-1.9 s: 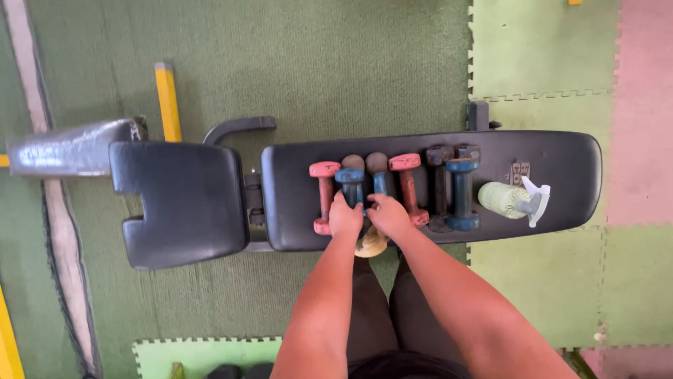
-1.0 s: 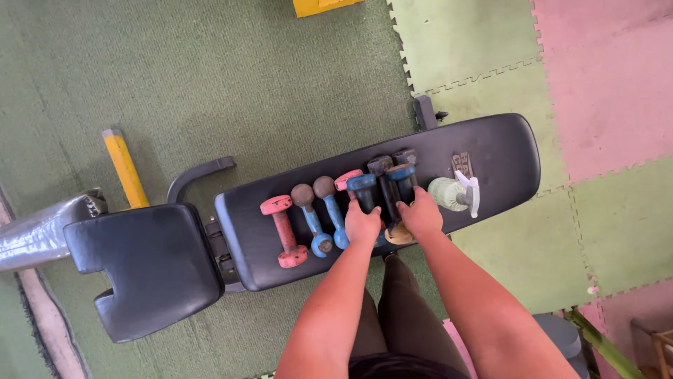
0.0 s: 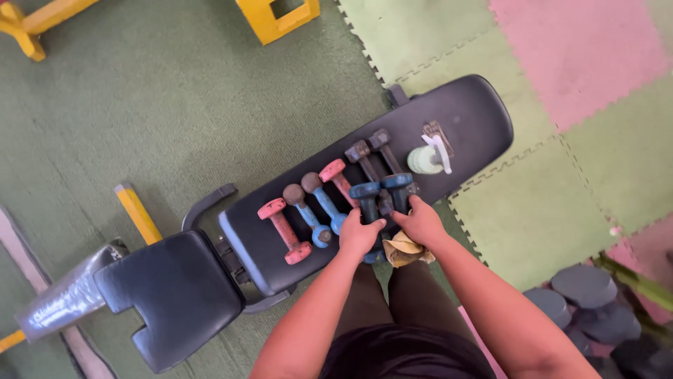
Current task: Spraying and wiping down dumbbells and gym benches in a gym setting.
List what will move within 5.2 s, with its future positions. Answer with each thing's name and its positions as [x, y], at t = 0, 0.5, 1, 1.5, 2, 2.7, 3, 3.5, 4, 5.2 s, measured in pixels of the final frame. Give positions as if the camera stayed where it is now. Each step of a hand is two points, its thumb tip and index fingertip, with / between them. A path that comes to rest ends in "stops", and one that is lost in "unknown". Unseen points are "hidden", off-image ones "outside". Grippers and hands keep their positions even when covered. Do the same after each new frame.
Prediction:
dark blue dumbbell: [370, 221] [469, 260] outside outside outside outside outside outside outside outside
dark blue dumbbell: [402, 211] [486, 255] [665, 272] outside outside outside outside outside outside outside
yellow cleaning cloth: [406, 249] [482, 304] [655, 321] outside outside outside outside outside outside outside
left hand: [383, 222]/[370, 213] [469, 259]/[452, 243] [653, 270]/[625, 246] outside outside outside outside outside outside outside
right hand: [392, 214]/[409, 204] [479, 259]/[490, 257] [666, 274]/[669, 269] outside outside outside outside outside outside outside

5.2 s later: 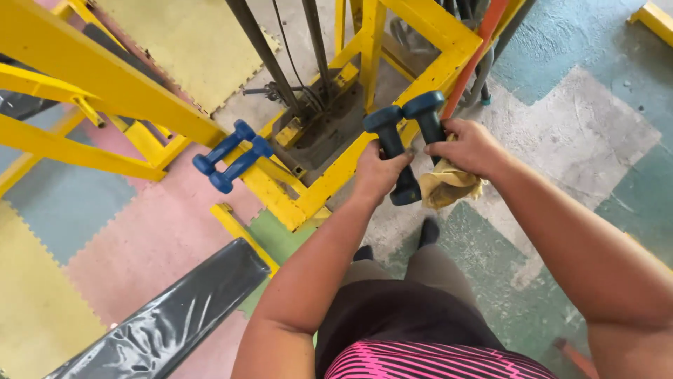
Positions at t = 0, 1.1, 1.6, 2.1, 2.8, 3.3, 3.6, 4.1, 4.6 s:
dark blue dumbbell: [394, 155] [437, 70] [444, 66] [445, 67] [453, 80] [453, 80] hidden hidden hidden
dark blue dumbbell: [433, 138] [453, 51] [455, 50] [457, 48] [474, 33] hidden hidden hidden hidden
yellow cleaning cloth: [450, 185] [471, 89] [480, 78] [494, 70] [433, 92] [350, 290] outside outside outside
left hand: [410, 155]/[393, 149] [442, 80]/[413, 89] [442, 78]/[410, 81] [437, 78]/[415, 82] [403, 124]/[379, 113] [373, 286]/[337, 292] outside outside outside
right hand: [429, 151]/[437, 140] [449, 67]/[454, 51] [460, 54]/[455, 41] [470, 49]/[463, 41] [401, 72]/[389, 63] [313, 298]/[307, 286] outside outside outside

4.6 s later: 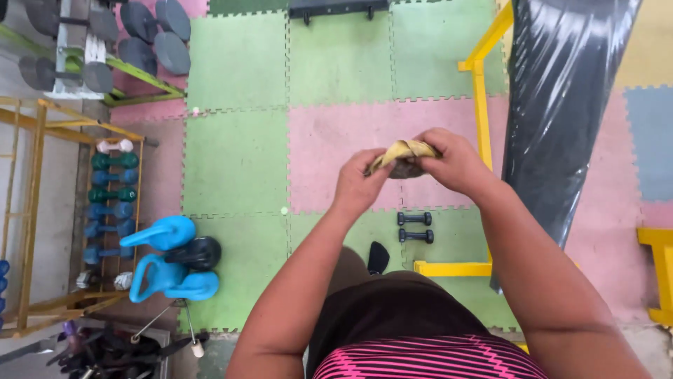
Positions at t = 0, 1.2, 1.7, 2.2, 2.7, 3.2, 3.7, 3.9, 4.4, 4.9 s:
yellow cleaning cloth: [404, 158] outside outside outside outside outside outside outside outside [352, 61]
pale green spray bottle: hidden hidden outside outside outside outside outside outside outside [337, 52]
left hand: [390, 165]/[387, 153] outside outside outside outside outside outside outside outside [316, 26]/[362, 67]
right hand: [421, 161]/[417, 148] outside outside outside outside outside outside outside outside [300, 29]/[339, 72]

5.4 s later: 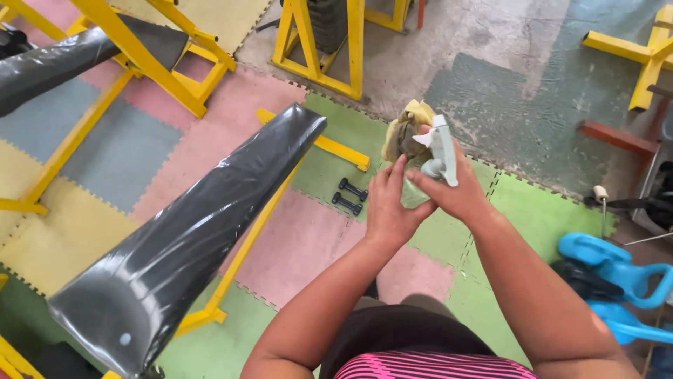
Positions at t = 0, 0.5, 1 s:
yellow cleaning cloth: [407, 132] [434, 64] outside
pale green spray bottle: [430, 171] [454, 98] outside
left hand: [433, 202]/[401, 155] [423, 98]/[419, 63] outside
right hand: [412, 177]/[425, 131] [452, 93]/[450, 59] outside

